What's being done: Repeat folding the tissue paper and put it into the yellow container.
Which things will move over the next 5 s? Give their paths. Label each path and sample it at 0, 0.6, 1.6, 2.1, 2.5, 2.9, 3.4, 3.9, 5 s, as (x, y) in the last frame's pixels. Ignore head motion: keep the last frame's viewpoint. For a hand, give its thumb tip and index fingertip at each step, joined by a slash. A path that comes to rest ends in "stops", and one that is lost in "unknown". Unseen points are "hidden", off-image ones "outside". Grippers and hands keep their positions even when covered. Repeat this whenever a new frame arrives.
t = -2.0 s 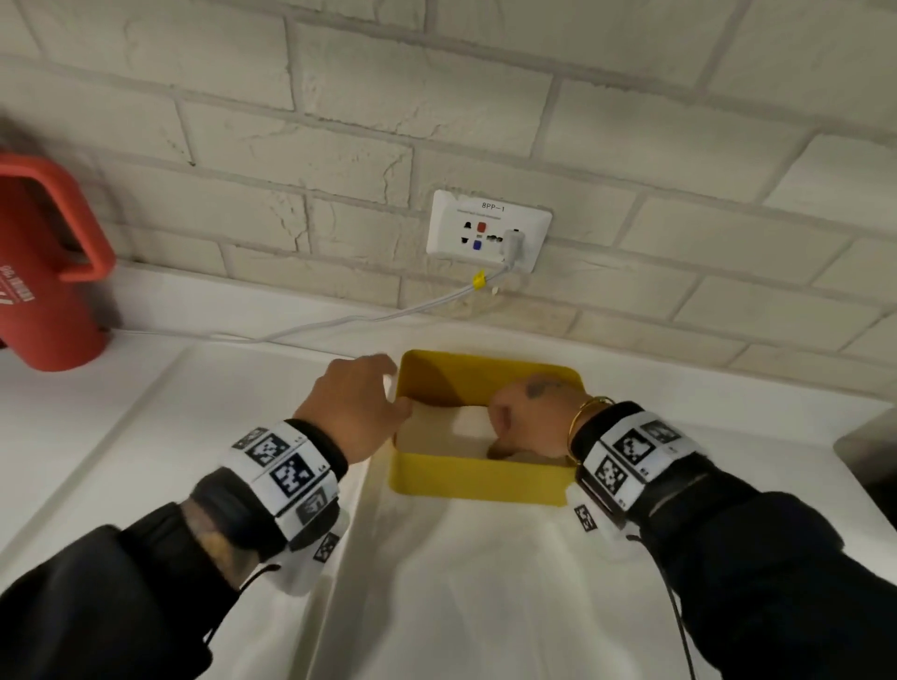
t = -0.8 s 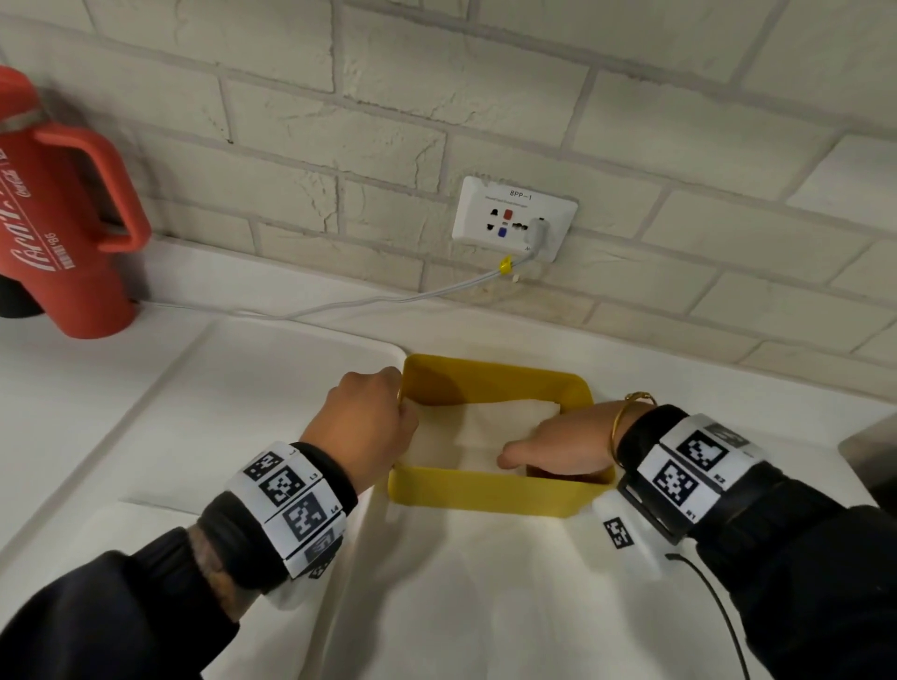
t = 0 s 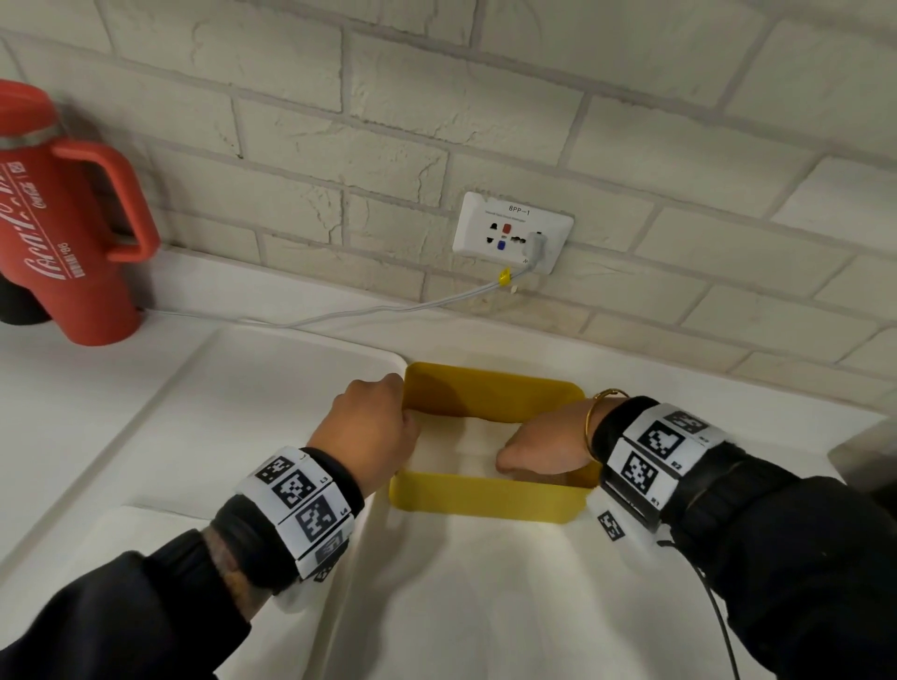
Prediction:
white tissue paper: hidden hidden (813, 668) (813, 668) (813, 668) (813, 668) (813, 668) (813, 668) (895, 628)
left hand: (405, 408)/(398, 404) (416, 401)/(387, 382) outside outside (706, 662)/(658, 587) outside/(839, 670) outside/(769, 662) outside/(733, 676) outside/(664, 673)
right hand: (498, 458)/(531, 475) (584, 437)/(576, 448) outside outside outside/(883, 651) outside outside/(812, 668) outside outside

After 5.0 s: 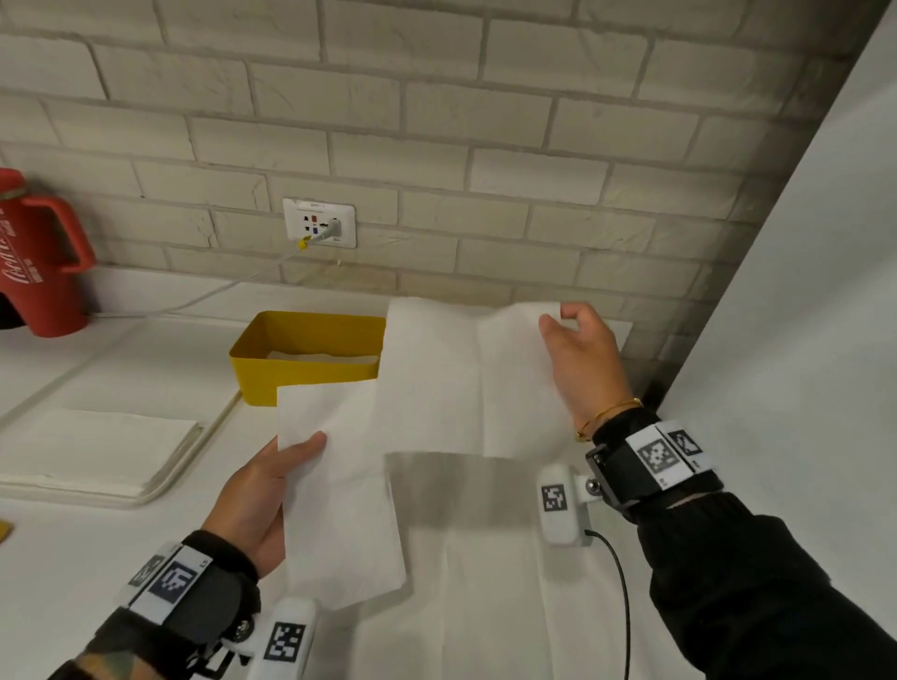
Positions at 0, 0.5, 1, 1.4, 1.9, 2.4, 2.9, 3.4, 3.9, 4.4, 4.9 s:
white tissue paper: (341, 494) (359, 510) (364, 511) (367, 513) (369, 519) (405, 516) (369, 523) (367, 515) (375, 502) (392, 478) (343, 484)
white tissue paper: (474, 379) (529, 536) (543, 530) (501, 542) (502, 544) (469, 467) (424, 511) (442, 501) (455, 444) (411, 455) (401, 445)
left hand: (323, 438)/(333, 412) (347, 456)/(357, 439) (353, 457)/(363, 439) (349, 450)/(364, 442) (347, 450)/(366, 449) (386, 440)/(411, 444) (392, 479)/(399, 463) (379, 454)/(396, 459) (369, 448)/(381, 445) (393, 437)/(404, 441) (348, 419)/(372, 415)
right hand: (547, 313)/(548, 308) (547, 490)/(565, 467) (549, 513)/(562, 455) (515, 483)/(526, 488) (502, 516)/(522, 505) (417, 473)/(435, 471) (447, 435)/(477, 393) (440, 416)/(448, 418) (500, 389)/(499, 394) (424, 445)/(406, 411) (440, 427)/(439, 430)

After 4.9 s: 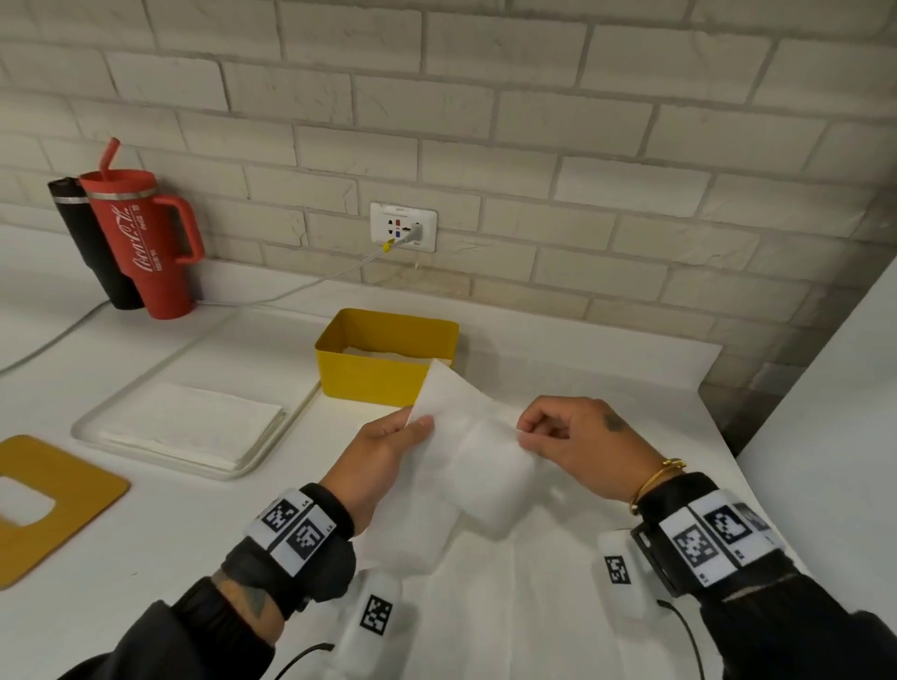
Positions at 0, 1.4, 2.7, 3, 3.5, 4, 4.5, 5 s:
white tissue paper: (421, 484) (477, 462) (414, 482) (394, 486) stops
white tissue paper: hidden hidden (550, 501) (527, 486) (525, 491) (524, 490) (520, 491) (522, 446)
left hand: (430, 420)/(451, 419) (457, 415)/(480, 409) (403, 439)/(414, 427) (380, 443)/(392, 433) stops
right hand: (519, 438)/(519, 441) (512, 398)/(517, 399) (589, 458)/(601, 472) (561, 438)/(571, 430) (565, 445)/(575, 425) (574, 439)/(565, 443) (555, 454)/(569, 440) (576, 377)/(580, 387)

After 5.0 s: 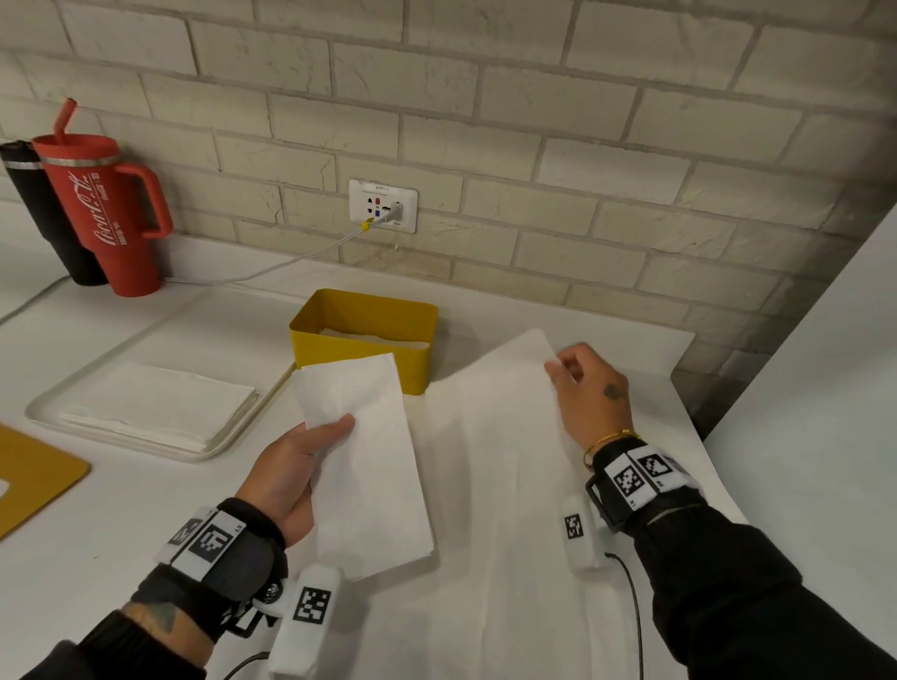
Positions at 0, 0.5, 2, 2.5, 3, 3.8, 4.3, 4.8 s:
white tissue paper: (364, 465) (375, 463) (410, 478) (411, 475) (416, 480) (425, 467) (438, 463) (409, 447)
white tissue paper: (498, 428) (551, 358) (587, 524) (588, 508) (554, 525) (458, 478) hidden hidden
left hand: (351, 422)/(363, 411) (361, 419)/(371, 408) (405, 435)/(415, 427) (405, 432)/(413, 422) (410, 434)/(421, 430) (413, 410)/(442, 414) (393, 384)/(436, 404) (387, 384)/(410, 396)
right hand: (552, 361)/(556, 370) (642, 302)/(643, 301) (622, 480)/(646, 500) (597, 476)/(606, 483) (556, 494)/(575, 495) (474, 429)/(475, 422) (465, 419)/(464, 420) (436, 524)/(441, 509)

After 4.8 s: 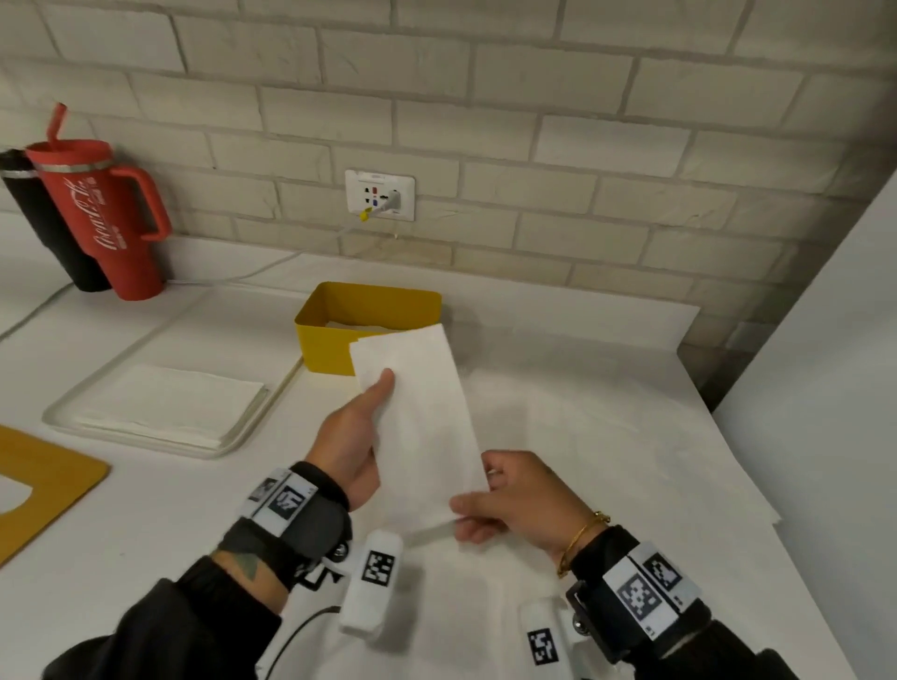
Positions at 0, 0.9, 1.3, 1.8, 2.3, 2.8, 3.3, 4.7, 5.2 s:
white tissue paper: (421, 432) (420, 453) (406, 457) (409, 448) (410, 450) (405, 448) (419, 456) (404, 480) (295, 480)
white tissue paper: hidden (580, 510) (580, 510) (595, 493) (596, 492) (561, 489) (518, 430) hidden hidden
left hand: (396, 371)/(419, 382) (398, 398)/(416, 400) (385, 402)/(401, 403) (387, 396)/(404, 397) (387, 397)/(404, 397) (380, 396)/(399, 395) (395, 408)/(410, 400) (389, 432)/(401, 415) (289, 437)/(302, 409)
right hand: (452, 506)/(456, 491) (638, 463)/(665, 455) (635, 455)/(664, 450) (645, 434)/(677, 452) (644, 466)/(674, 471) (587, 454)/(602, 481) (532, 392)/(538, 362) (421, 471)/(422, 467) (345, 499)/(350, 475)

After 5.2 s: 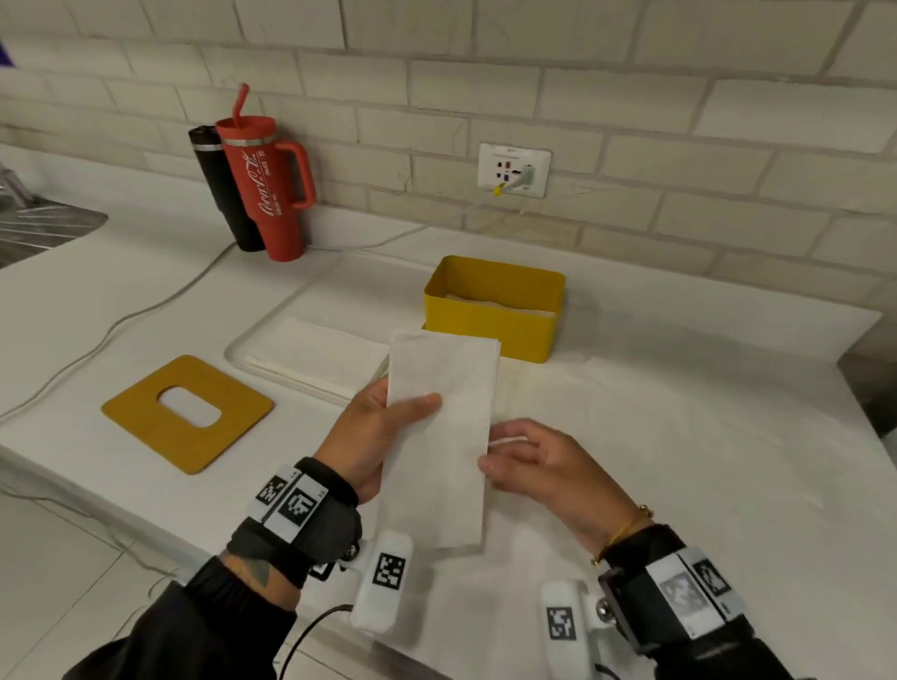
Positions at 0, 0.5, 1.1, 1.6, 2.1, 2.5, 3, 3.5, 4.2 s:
white tissue paper: (439, 440) (363, 377) (360, 402) (364, 446) (431, 483) (450, 503) (546, 585) (576, 584) (567, 556)
white tissue paper: hidden hidden hidden hidden (615, 543) (628, 570) (778, 663) (718, 592) (757, 580)
left hand: (438, 401)/(447, 377) (329, 381)/(347, 361) (340, 430)/(349, 424) (345, 428)/(387, 411) (432, 453)/(453, 446) (451, 473)/(471, 464) (554, 546)/(555, 530) (570, 539)/(584, 534) (563, 516)/(576, 506)
right hand: (483, 465)/(484, 444) (389, 380)/(377, 367) (372, 430)/(369, 417) (391, 464)/(395, 457) (607, 620)/(681, 604) (691, 641)/(682, 660) outside (717, 604)/(758, 579) (759, 524)/(768, 513)

